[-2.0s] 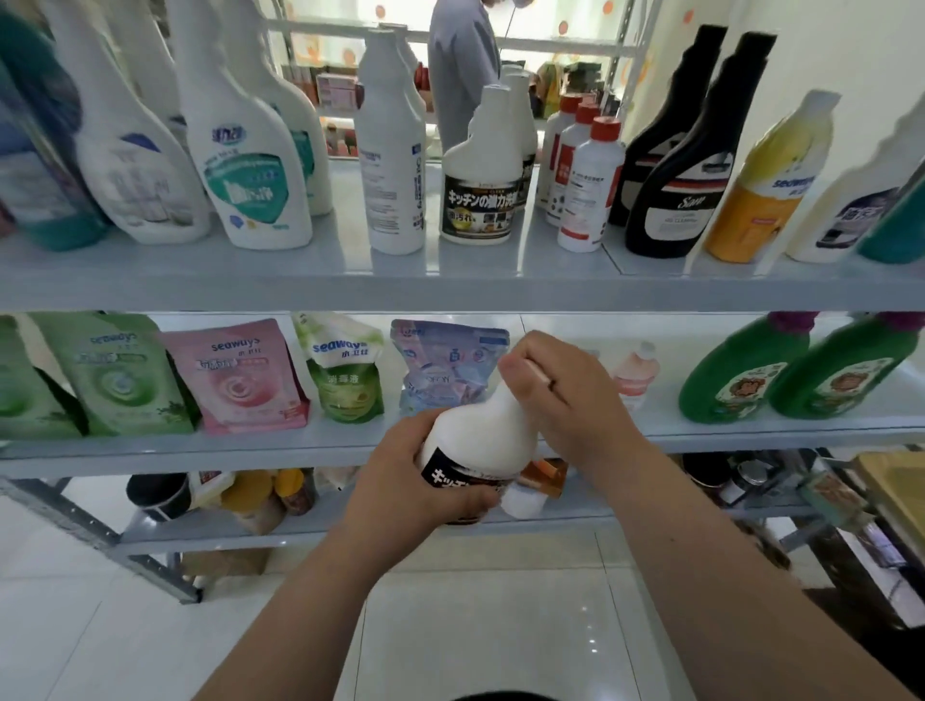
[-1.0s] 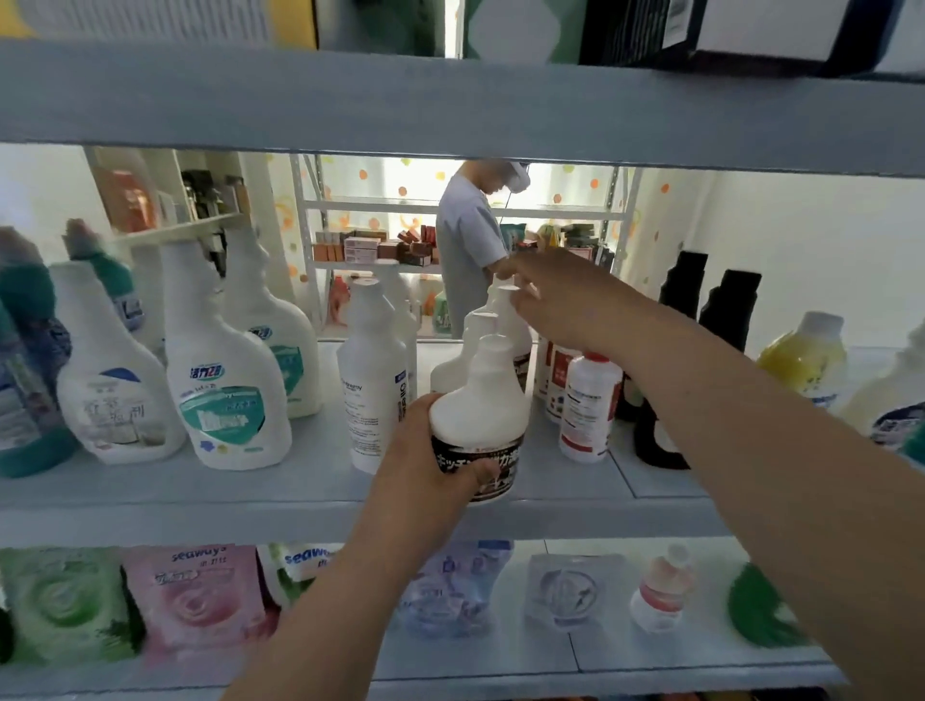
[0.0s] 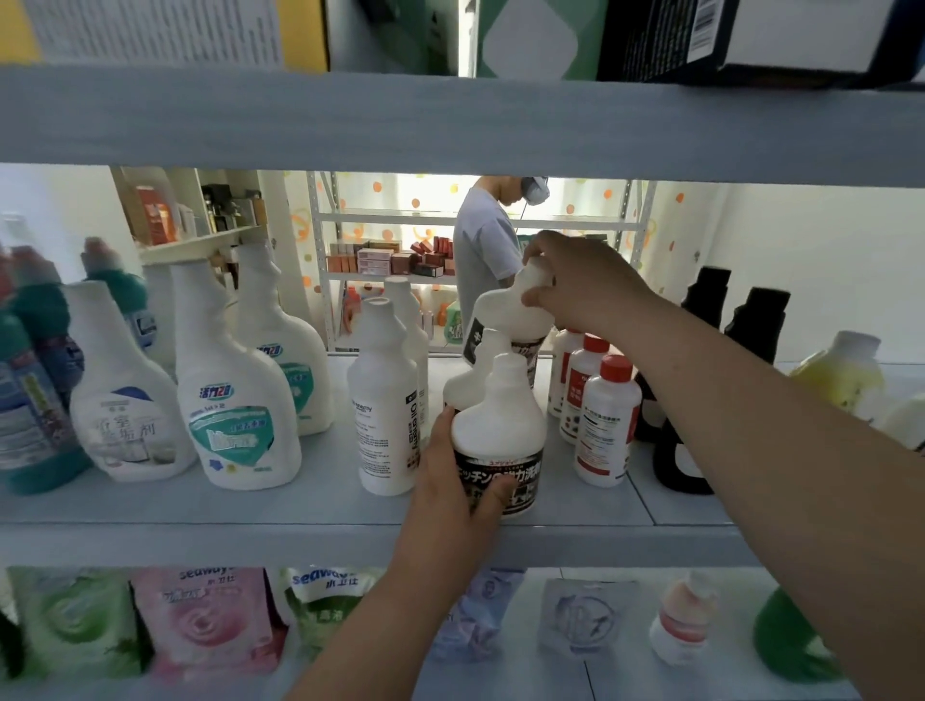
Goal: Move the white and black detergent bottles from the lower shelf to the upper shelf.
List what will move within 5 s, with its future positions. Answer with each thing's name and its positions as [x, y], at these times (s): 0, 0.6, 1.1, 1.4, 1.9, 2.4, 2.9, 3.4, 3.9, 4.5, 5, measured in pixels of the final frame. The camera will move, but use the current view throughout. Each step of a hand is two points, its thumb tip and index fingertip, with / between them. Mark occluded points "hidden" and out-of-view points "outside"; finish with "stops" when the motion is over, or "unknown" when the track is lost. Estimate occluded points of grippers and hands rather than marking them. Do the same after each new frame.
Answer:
white detergent bottle with black label: [509, 318] [585, 350] outside outside outside outside outside outside outside outside outside
left hand: [505, 475]/[452, 402] [487, 504]/[424, 426] outside outside outside outside outside outside outside outside outside
right hand: [524, 293]/[533, 257] [645, 380]/[665, 327] outside/[655, 633] outside outside outside outside outside outside outside [541, 689]/[557, 661]

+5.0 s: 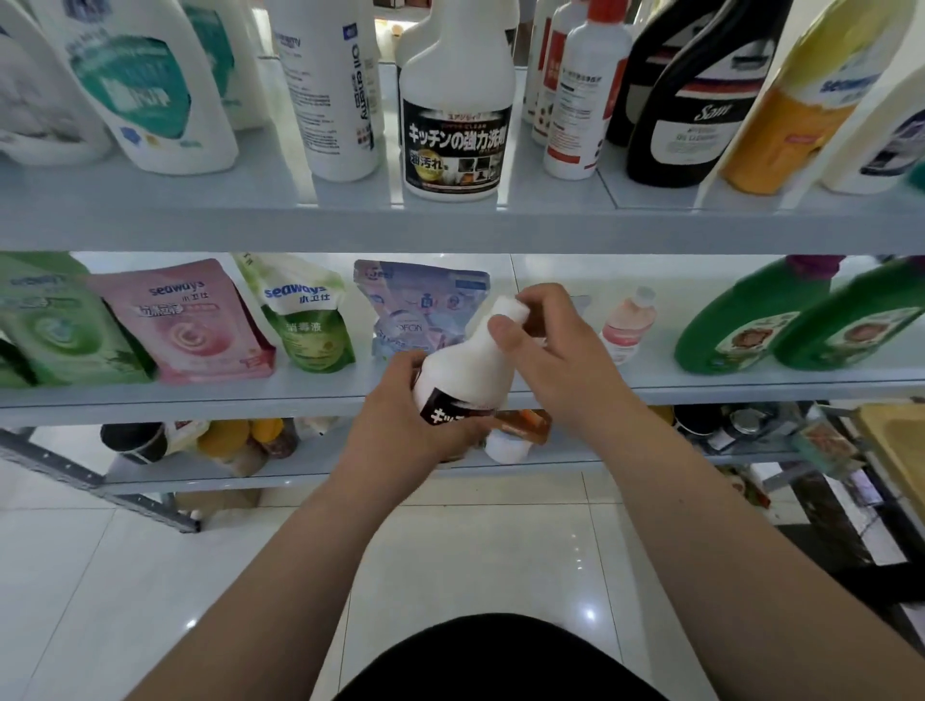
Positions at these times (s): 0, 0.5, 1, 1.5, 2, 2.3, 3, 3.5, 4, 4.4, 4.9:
white detergent bottle with black label: [465, 376] [425, 372] [416, 284] [457, 121] [469, 119] [471, 110] [477, 93] [471, 86] stops
white detergent bottle with black label: [495, 8] [495, 8] [495, 8] [495, 8] [496, 6] [497, 5] outside outside [503, 198] [493, 333] [548, 390]
left hand: [493, 417]/[444, 362] [443, 433]/[403, 347] [432, 348]/[402, 259] [465, 176]/[428, 69] [482, 165]/[453, 77] [478, 144]/[440, 60] [477, 111]/[432, 18] [479, 192]/[464, 86] [483, 238]/[449, 159] [522, 370]/[449, 332] [519, 391]/[564, 407]
right hand: [491, 318]/[507, 305] [474, 281]/[478, 315] [434, 143]/[442, 202] outside outside outside outside outside [555, 107]/outside [532, 241]/[532, 201] [606, 317]/[520, 345]

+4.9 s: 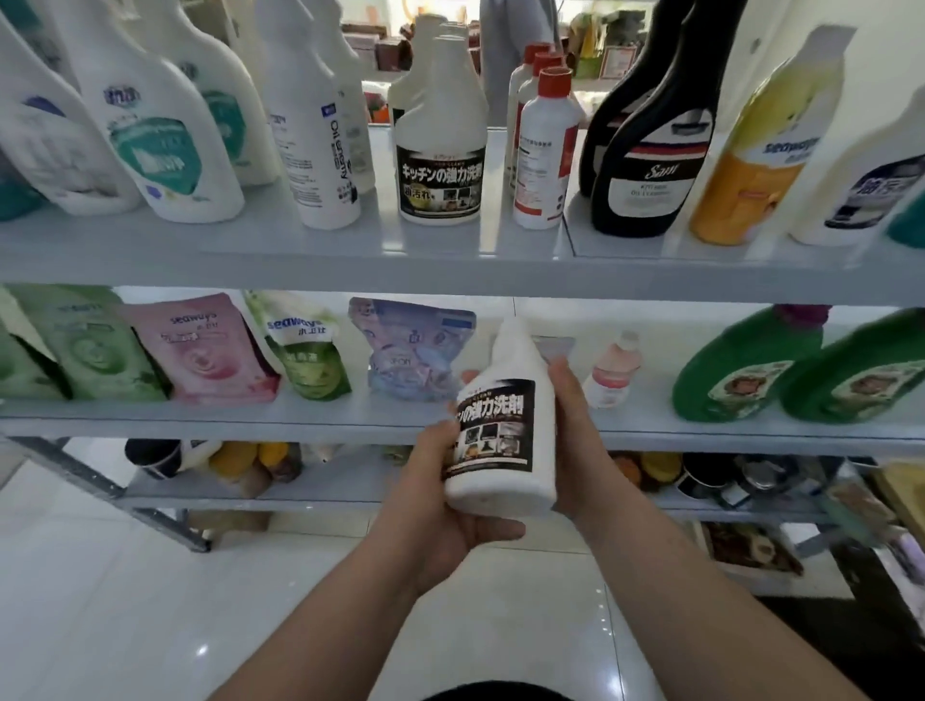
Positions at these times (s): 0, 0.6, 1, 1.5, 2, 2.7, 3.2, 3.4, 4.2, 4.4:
white detergent bottle with black label: [503, 426] [519, 449] [429, 442] [424, 463] [471, 462] [499, 454] [418, 432] [368, 409] [408, 159] [422, 159]
left hand: [463, 425]/[507, 443] [551, 551]/[484, 408] [446, 525]/[414, 426] [382, 454]/[436, 464] [457, 463]/[501, 483] [465, 433]/[537, 459] [441, 483]/[381, 414] [390, 465]/[334, 393] [423, 193]/[387, 119] [436, 195]/[401, 129]
right hand: [548, 358]/[474, 381] [527, 454]/[502, 419] [441, 409]/[429, 380] [481, 403]/[406, 419] [493, 397]/[464, 407] [527, 388]/[507, 372] [427, 378]/[459, 383] [405, 317]/[428, 368] outside/[470, 29] outside

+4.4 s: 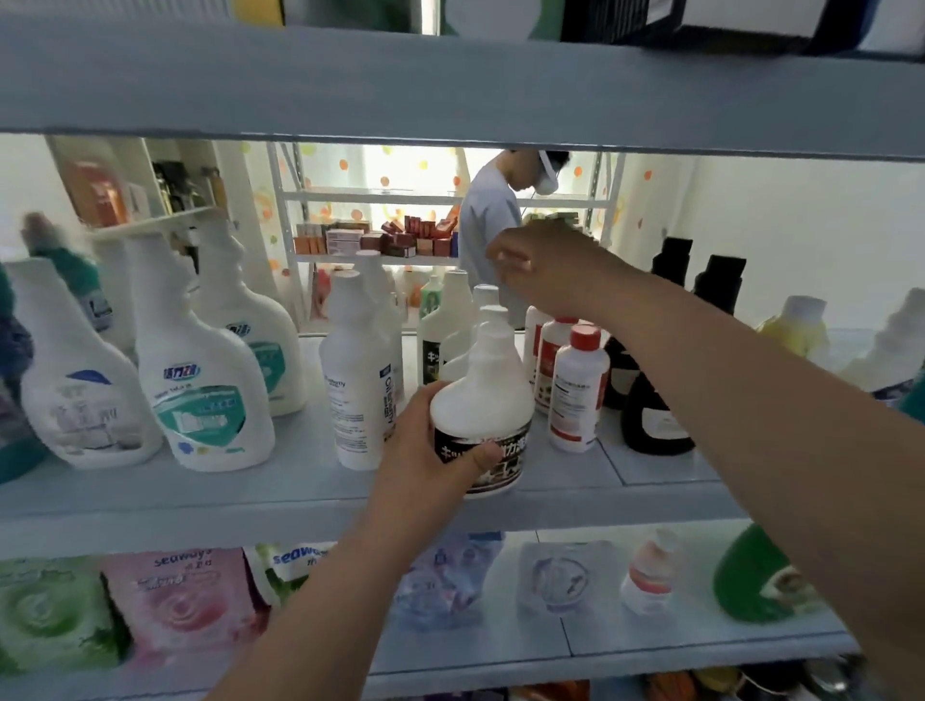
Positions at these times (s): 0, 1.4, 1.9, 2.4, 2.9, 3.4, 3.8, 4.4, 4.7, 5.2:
white detergent bottle with black label: [441, 327] [447, 311] [468, 300] stops
white detergent bottle with black label: [483, 416] [486, 395] stops
small white bottle with red cap: [578, 390] [578, 390] [578, 390] [578, 390] [583, 382] [646, 424] [669, 610] outside outside outside
left hand: [498, 448]/[466, 395] [497, 429]/[452, 374] [474, 434]/[443, 369] [521, 533]/[505, 483] [611, 432]/[548, 385] [658, 465]/[613, 424] [622, 580]/[673, 575] outside/[590, 646] outside/[590, 695] outside/[625, 700]
right hand: [499, 263]/[484, 262] [455, 302]/[473, 293] [508, 294]/[503, 281] [645, 516]/[635, 479] [667, 522]/[668, 485] [694, 497]/[670, 453] [679, 617]/[653, 546] [601, 698]/[592, 620] outside/[601, 654] [685, 666]/[651, 605]

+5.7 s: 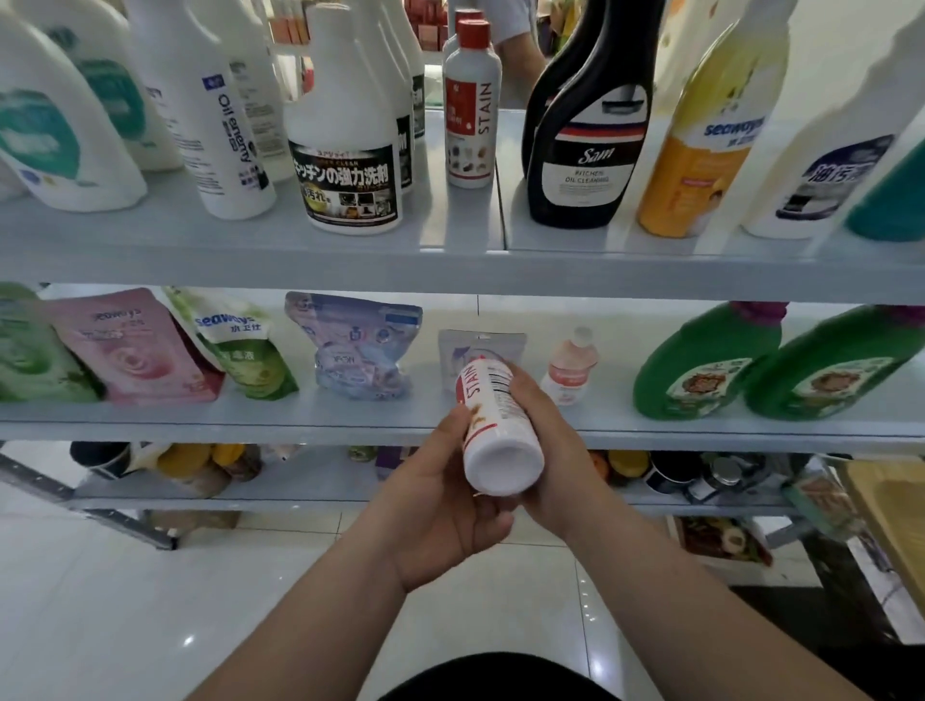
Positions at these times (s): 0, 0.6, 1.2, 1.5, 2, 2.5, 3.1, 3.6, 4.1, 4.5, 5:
small white bottle with red cap: [494, 422] [461, 420] [356, 482] [300, 501] [464, 263] [556, 149] [550, 168] [465, 134] [453, 119] stops
small white bottle with red cap: [471, 104] [471, 104] [471, 104] [471, 104] [471, 104] [477, 93] [472, 158] [395, 226] [373, 277] [354, 344] [391, 420]
left hand: [478, 408]/[522, 430] [490, 475]/[463, 396] [378, 539]/[372, 450] [322, 595]/[364, 481] [430, 276]/[446, 200] [509, 132]/[455, 3] [500, 190]/[460, 148] [407, 263]/[389, 206] [374, 306]/[349, 246] [311, 355]/[355, 331] [313, 457]/[334, 418]
right hand: [504, 378]/[486, 359] [468, 400]/[453, 351] [385, 388]/[412, 432] [330, 391]/[342, 438] [447, 291]/[513, 191] [535, 188]/[602, 85] [522, 216]/[596, 117] [455, 198]/[458, 146] [451, 210]/[461, 204] [362, 351]/[348, 297] [299, 452]/[350, 382]

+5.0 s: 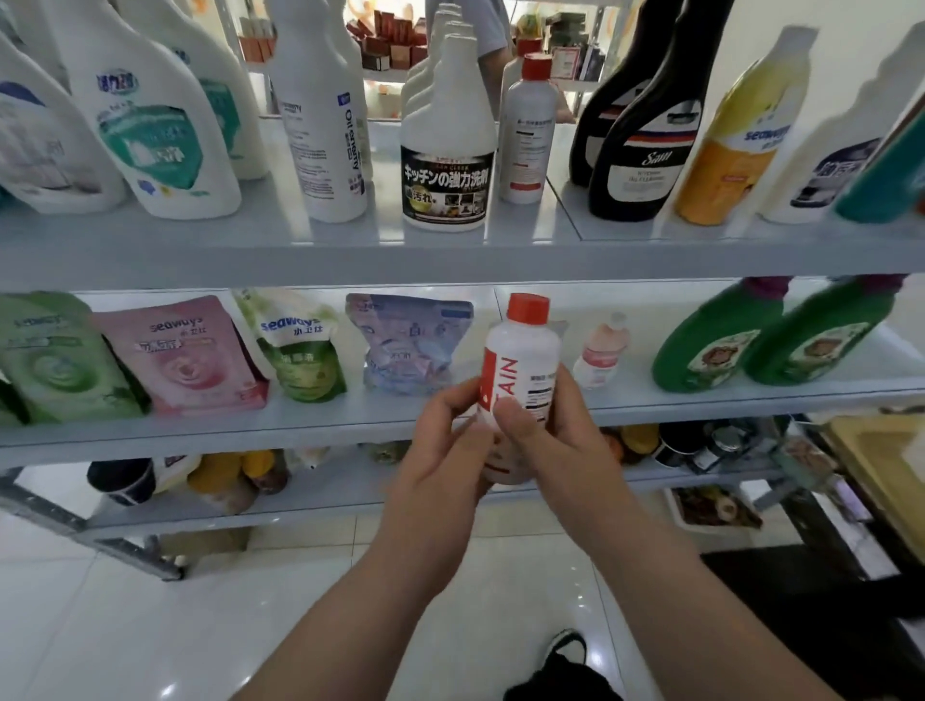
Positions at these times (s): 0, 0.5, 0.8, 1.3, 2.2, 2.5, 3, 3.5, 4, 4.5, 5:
small white bottle with red cap: [516, 387] [553, 392] [595, 378] [629, 372] [588, 414] [532, 426] [497, 455] [525, 384] [564, 165] [542, 162] [546, 155]
small white bottle with red cap: [515, 79] [515, 79] [515, 79] [515, 79] [515, 79] [515, 79] [515, 79] [515, 79] [515, 79] [519, 71] [533, 85]
left hand: [476, 417]/[490, 382] [520, 375]/[553, 375] [554, 361]/[583, 351] [608, 382]/[637, 368] [628, 462]/[563, 423] [565, 479]/[526, 428] [509, 519]/[503, 450] [548, 450]/[526, 374] [596, 215]/[551, 145] [563, 205]/[514, 129] [589, 239]/[591, 146]
right hand: [495, 403]/[512, 348] [555, 379]/[566, 314] [617, 332]/[590, 314] [647, 315]/[637, 284] [576, 388]/[592, 346] [554, 378]/[547, 380] [515, 375]/[527, 407] [531, 281]/[547, 331] outside [547, 31]/[518, 28] [543, 57]/[529, 45]

